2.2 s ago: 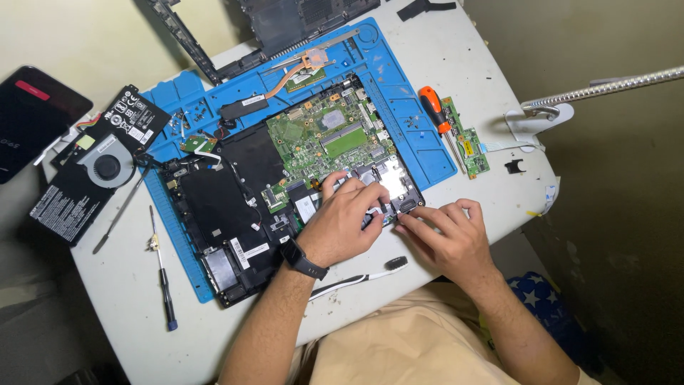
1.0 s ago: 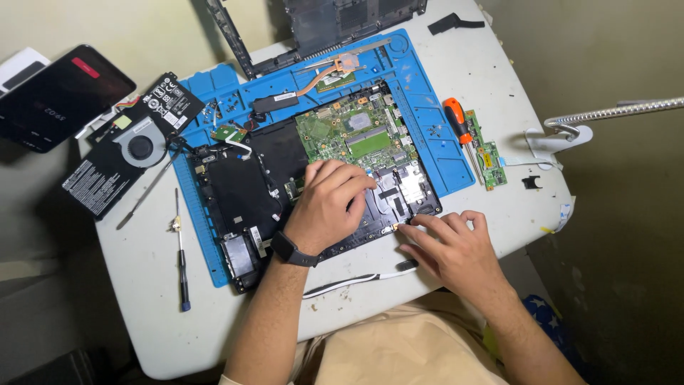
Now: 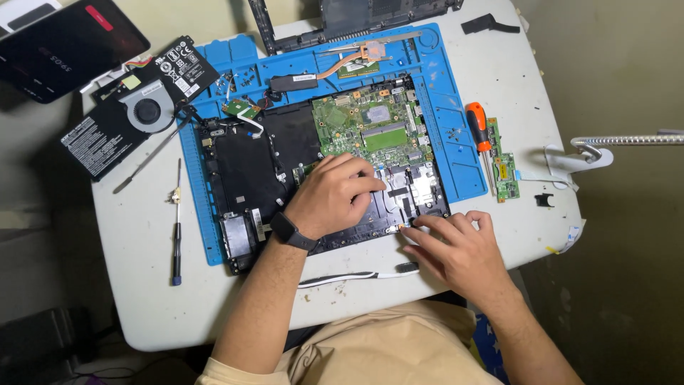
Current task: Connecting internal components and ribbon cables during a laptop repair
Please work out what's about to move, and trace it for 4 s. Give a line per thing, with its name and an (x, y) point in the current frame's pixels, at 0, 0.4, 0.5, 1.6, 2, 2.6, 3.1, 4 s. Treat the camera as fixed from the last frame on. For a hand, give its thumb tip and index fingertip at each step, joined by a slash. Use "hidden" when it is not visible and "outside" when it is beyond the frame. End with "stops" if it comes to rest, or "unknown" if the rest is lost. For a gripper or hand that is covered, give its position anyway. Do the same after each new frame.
short white ribbon cable with blue tabs: hidden hidden hidden hidden hidden (224, 81) (278, 151) (249, 129)
left hand: (364, 184)/(378, 192) (357, 175)/(377, 181) (356, 171)/(374, 177) (151, 112)/(151, 114) (137, 116)/(144, 120) (178, 122)/(166, 106) (281, 158)/(280, 132) (247, 133)/(248, 121)
right hand: (407, 243)/(406, 228) (400, 246)/(400, 229) (401, 248)/(400, 231) (273, 115)/(271, 114) (236, 84)/(229, 77) (233, 83)/(232, 81) (288, 149)/(286, 143) (300, 192)/(301, 171)

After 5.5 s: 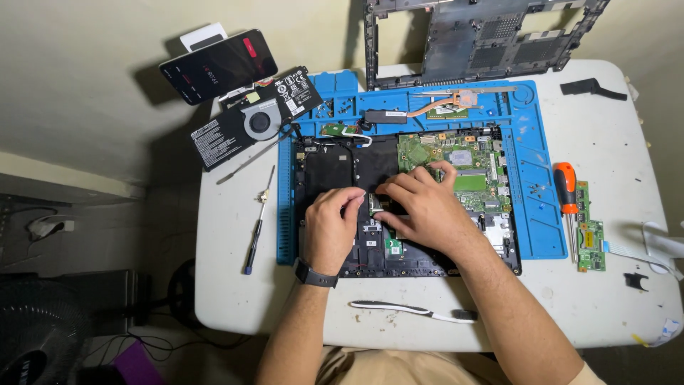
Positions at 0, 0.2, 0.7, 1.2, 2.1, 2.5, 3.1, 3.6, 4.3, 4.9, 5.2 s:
short white ribbon cable with blue tabs: (363, 195) (364, 195) (364, 195) (375, 205) (379, 207) (375, 202) (377, 198) (363, 197) stops
left hand: (360, 196)/(363, 191) (360, 198)/(361, 192) (361, 197)/(360, 194) (374, 209)/(374, 195) (375, 213)/(377, 201) (370, 207)/(374, 200) (370, 197)/(373, 193) (355, 196)/(356, 196) (360, 202)/(362, 200) stops
right hand: (380, 212)/(385, 195) (379, 212)/(385, 195) (379, 212)/(385, 195) (379, 202)/(383, 203) (377, 205)/(387, 215) (379, 201)/(387, 213) (380, 195)/(383, 207) (384, 207)/(388, 195) (381, 213)/(383, 194) stops

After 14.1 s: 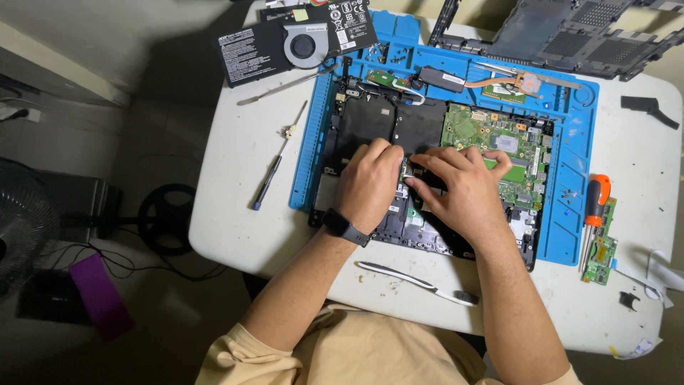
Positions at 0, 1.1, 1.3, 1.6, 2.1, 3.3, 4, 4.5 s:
left hand: (398, 156)/(397, 161) (399, 156)/(398, 159) (398, 156)/(397, 158) (392, 156)/(394, 158) (385, 154)/(392, 150) (389, 160)/(393, 161) (393, 158)/(398, 156) (378, 157)/(384, 152)

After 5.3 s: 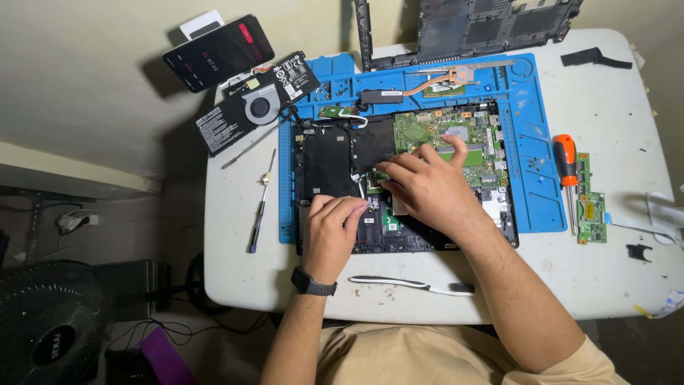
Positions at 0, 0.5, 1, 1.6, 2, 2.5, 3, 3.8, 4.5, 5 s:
small green circuit board with white cable: (337, 111) (337, 111) (337, 111) (337, 111) (337, 111) (337, 111) (337, 111) (337, 113) (350, 88) hidden
left hand: (364, 207)/(367, 205) (365, 210)/(368, 206) (359, 217)/(365, 209) (319, 222)/(315, 210) (332, 229)/(323, 207) (326, 228)/(322, 211) (325, 227)/(322, 214) stops
right hand: (385, 181)/(385, 168) (392, 179)/(392, 169) (401, 220)/(387, 213) (396, 222)/(385, 211) (402, 144)/(395, 131) (457, 80)/(460, 72) (388, 108)/(387, 87) (344, 112)/(350, 103) (369, 91)/(347, 76) (330, 123)/(332, 111)

